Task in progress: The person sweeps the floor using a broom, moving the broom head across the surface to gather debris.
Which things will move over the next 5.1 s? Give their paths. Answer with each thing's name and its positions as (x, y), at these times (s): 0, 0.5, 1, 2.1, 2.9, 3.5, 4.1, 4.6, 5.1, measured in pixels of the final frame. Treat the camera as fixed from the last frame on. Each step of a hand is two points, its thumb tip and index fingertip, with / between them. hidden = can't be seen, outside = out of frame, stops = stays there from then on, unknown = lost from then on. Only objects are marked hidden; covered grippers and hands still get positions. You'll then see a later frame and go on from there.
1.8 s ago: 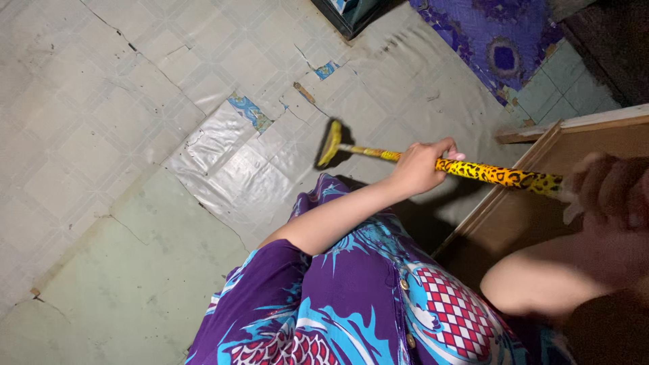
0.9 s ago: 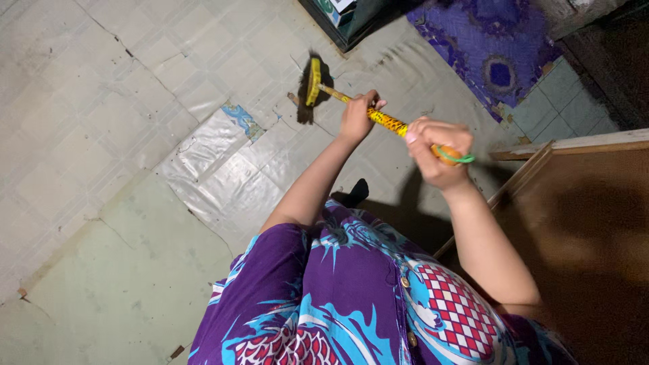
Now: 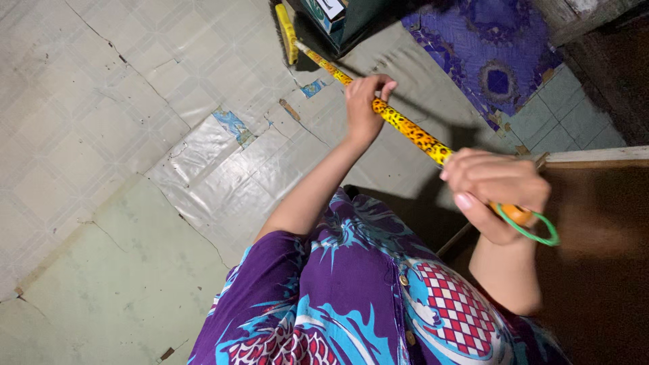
yellow leopard-print broom: (373, 101) (436, 132) (407, 139) (401, 99) (468, 160) (456, 164) (484, 143) (533, 206) (503, 280)
left hand: (395, 84)/(387, 83) (465, 135)/(461, 129) (427, 142)/(428, 135) (400, 107)/(398, 102) (474, 177)/(460, 163) (438, 176)/(437, 164) (478, 158)/(472, 147) (528, 237)/(509, 220) (503, 298)/(475, 281)
right hand: (460, 195)/(480, 210) (591, 289)/(604, 270) (593, 223)/(589, 220) (467, 102)/(466, 119) outside (549, 160)/(570, 188) (479, 184)/(508, 188) outside outside

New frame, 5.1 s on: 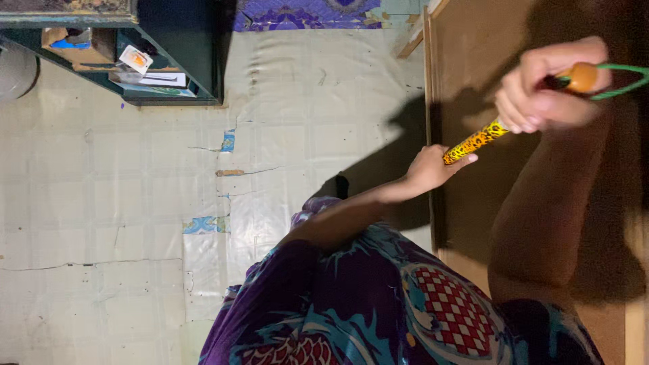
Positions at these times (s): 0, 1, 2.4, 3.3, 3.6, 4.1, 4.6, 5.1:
yellow leopard-print broom: (448, 157) (459, 71) (420, 56) (402, 206) (372, 314) (377, 351) (360, 215) (365, 110)
left hand: (475, 159)/(450, 165) (449, 74)/(444, 67) (422, 45)/(414, 47) (396, 180)/(380, 169) (362, 277)/(351, 273) (360, 306)/(354, 306) (362, 179)/(337, 179) (378, 184)/(335, 204)
right hand: (534, 101)/(544, 104) (553, 37)/(564, 56) (448, 36)/(471, 39) (511, 96)/(496, 110) (410, 298)/(420, 276) outside/(423, 354) (393, 281)/(397, 258) (346, 192)/(344, 180)

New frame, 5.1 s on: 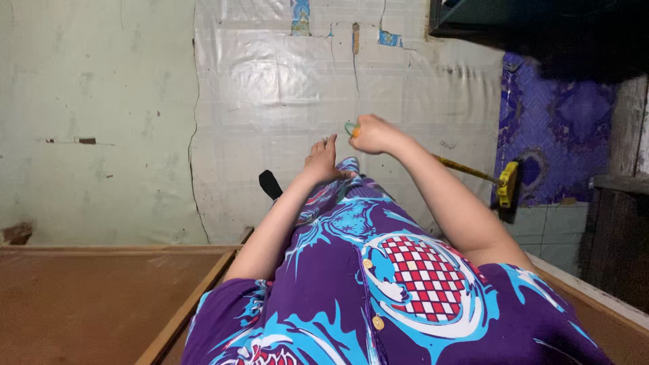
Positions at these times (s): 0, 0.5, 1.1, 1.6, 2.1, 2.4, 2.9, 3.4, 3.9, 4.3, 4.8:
yellow leopard-print broom: (441, 161) (363, 162) (176, 122) (127, 135) (133, 130) (114, 120) (38, 129) (6, 139) outside outside outside
left hand: (353, 179)/(333, 133) (368, 172)/(357, 119) (223, 117)/(216, 107) (190, 133)/(181, 124) (189, 130)/(181, 122) (176, 122)/(167, 112) (127, 135)/(121, 120) (103, 139)/(96, 128) (54, 139)/(47, 126) outside (2, 176)/(5, 168)
right hand: (352, 139)/(364, 138) (375, 155)/(396, 152) (214, 129)/(247, 140) (66, 155)/(90, 148) (77, 131)/(121, 127) (31, 101)/(88, 105) outside outside outside outside outside

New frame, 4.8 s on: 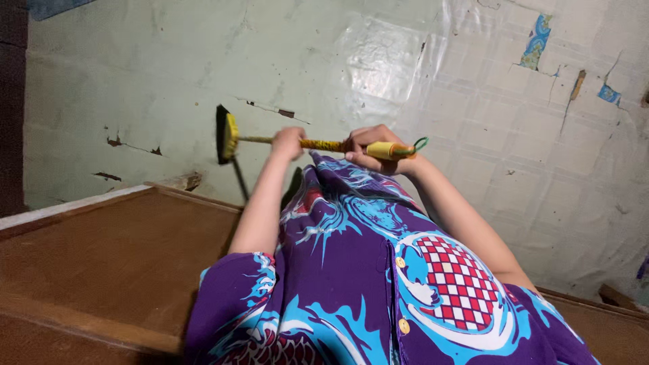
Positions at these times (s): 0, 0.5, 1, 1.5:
yellow leopard-print broom: (302, 143) (430, 136) (482, 112) (310, 77)
left hand: (301, 146)/(304, 139) (414, 140)/(422, 132) (466, 119)/(472, 110) (318, 90)/(323, 79)
right hand: (352, 154)/(368, 156) (477, 169)/(505, 171) (645, 171)/outside (417, 73)/(432, 85)

